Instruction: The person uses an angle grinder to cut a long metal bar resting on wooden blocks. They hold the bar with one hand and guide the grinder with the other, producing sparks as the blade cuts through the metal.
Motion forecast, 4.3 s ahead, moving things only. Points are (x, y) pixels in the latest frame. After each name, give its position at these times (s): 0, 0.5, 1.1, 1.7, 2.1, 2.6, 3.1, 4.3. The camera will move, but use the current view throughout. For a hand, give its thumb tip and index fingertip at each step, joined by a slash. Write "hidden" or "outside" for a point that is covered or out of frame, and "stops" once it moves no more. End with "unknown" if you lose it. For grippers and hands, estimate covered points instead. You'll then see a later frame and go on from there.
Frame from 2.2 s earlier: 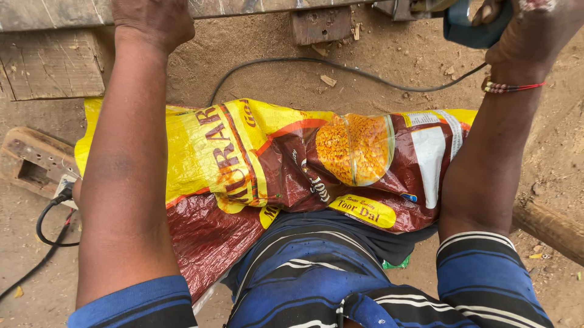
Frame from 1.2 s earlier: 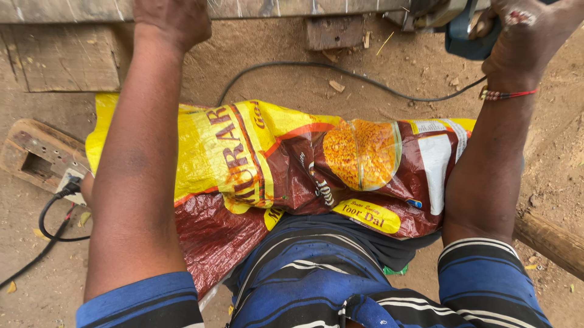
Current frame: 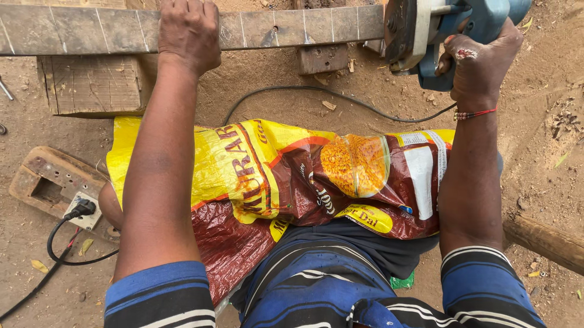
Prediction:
blue handheld electric grinder: (449, 27) (450, 24) (452, 6) (451, 1) outside outside (453, 23) (448, 23)
right hand: (453, 37)/(460, 34) (452, 42)/(458, 31) (452, 21)/(462, 13) (453, 12)/(461, 2) outside outside (454, 33)/(461, 26) (452, 34)/(458, 27)

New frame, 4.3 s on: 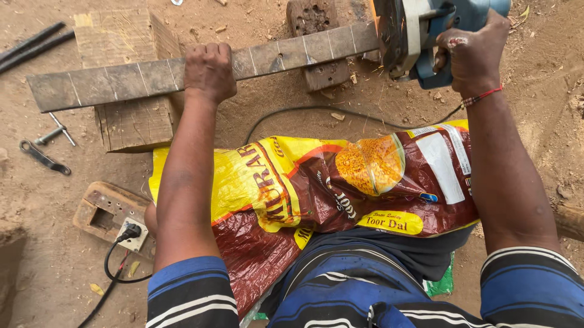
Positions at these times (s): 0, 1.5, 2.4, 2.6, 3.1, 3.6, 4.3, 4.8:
blue handheld electric grinder: (436, 26) (411, 16) (432, 48) (429, 47) (427, 43) (426, 41) (423, 36) (418, 21)
right hand: (442, 34)/(446, 27) outside/(425, 3) (446, 46)/(460, 34) (444, 42)/(449, 46) (445, 32)/(445, 36) (441, 28)/(444, 36) (439, 20)/(440, 27) (434, 7)/(435, 16)

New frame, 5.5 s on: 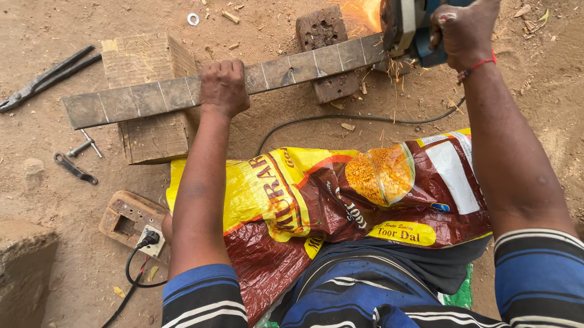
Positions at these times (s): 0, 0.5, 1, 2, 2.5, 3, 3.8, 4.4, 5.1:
blue handheld electric grinder: (424, 18) (438, 55) (438, 61) (433, 42) (431, 38) (433, 34) (436, 27) (442, 33) (435, 29)
right hand: (438, 16)/(442, 21) (451, 59)/(461, 53) (448, 73)/(458, 66) (448, 41)/(450, 52) (444, 32)/(446, 40) unknown

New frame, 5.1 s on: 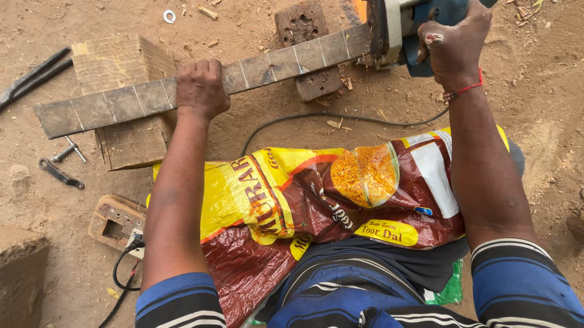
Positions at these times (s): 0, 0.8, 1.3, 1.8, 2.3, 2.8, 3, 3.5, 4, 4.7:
right hand: (427, 26)/(432, 20) (426, 25)/(434, 15) (426, 26)/(443, 5) (425, 26)/(433, 13) (428, 33)/(435, 16) (427, 28)/(430, 9) (423, 20)/(433, 1) (429, 36)/(434, 35) (430, 34)/(435, 32) (428, 32)/(428, 16)

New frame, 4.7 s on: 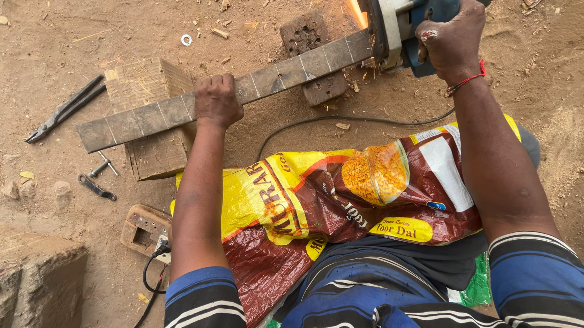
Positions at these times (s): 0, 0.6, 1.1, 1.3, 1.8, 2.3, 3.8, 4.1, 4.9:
blue handheld electric grinder: (418, 20) (416, 20) (421, 19) (418, 23) (417, 19) (418, 21) (431, 43) (431, 43) (431, 36)
right hand: (426, 29)/(425, 14) (424, 25)/outside (427, 28)/(430, 23) (427, 29)/(429, 24) (422, 28)/(426, 22) (423, 30)/(425, 26) (436, 50)/(440, 42) stops

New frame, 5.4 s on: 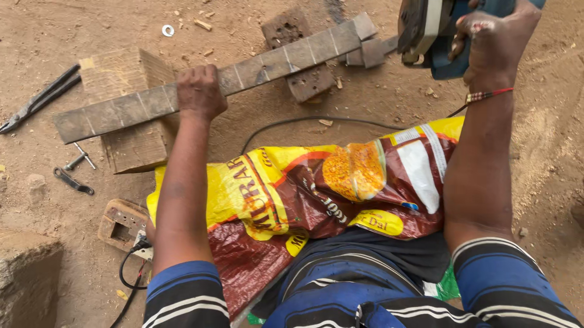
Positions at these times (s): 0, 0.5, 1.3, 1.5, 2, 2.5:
blue handheld electric grinder: (454, 23) (449, 28) (444, 35) (438, 39) (450, 39) (456, 38)
left hand: (211, 84)/(209, 78) (243, 151)/(228, 123) (166, 174)/(142, 162) (169, 177)/(150, 167) (172, 177)/(156, 167) (173, 177)/(158, 168)

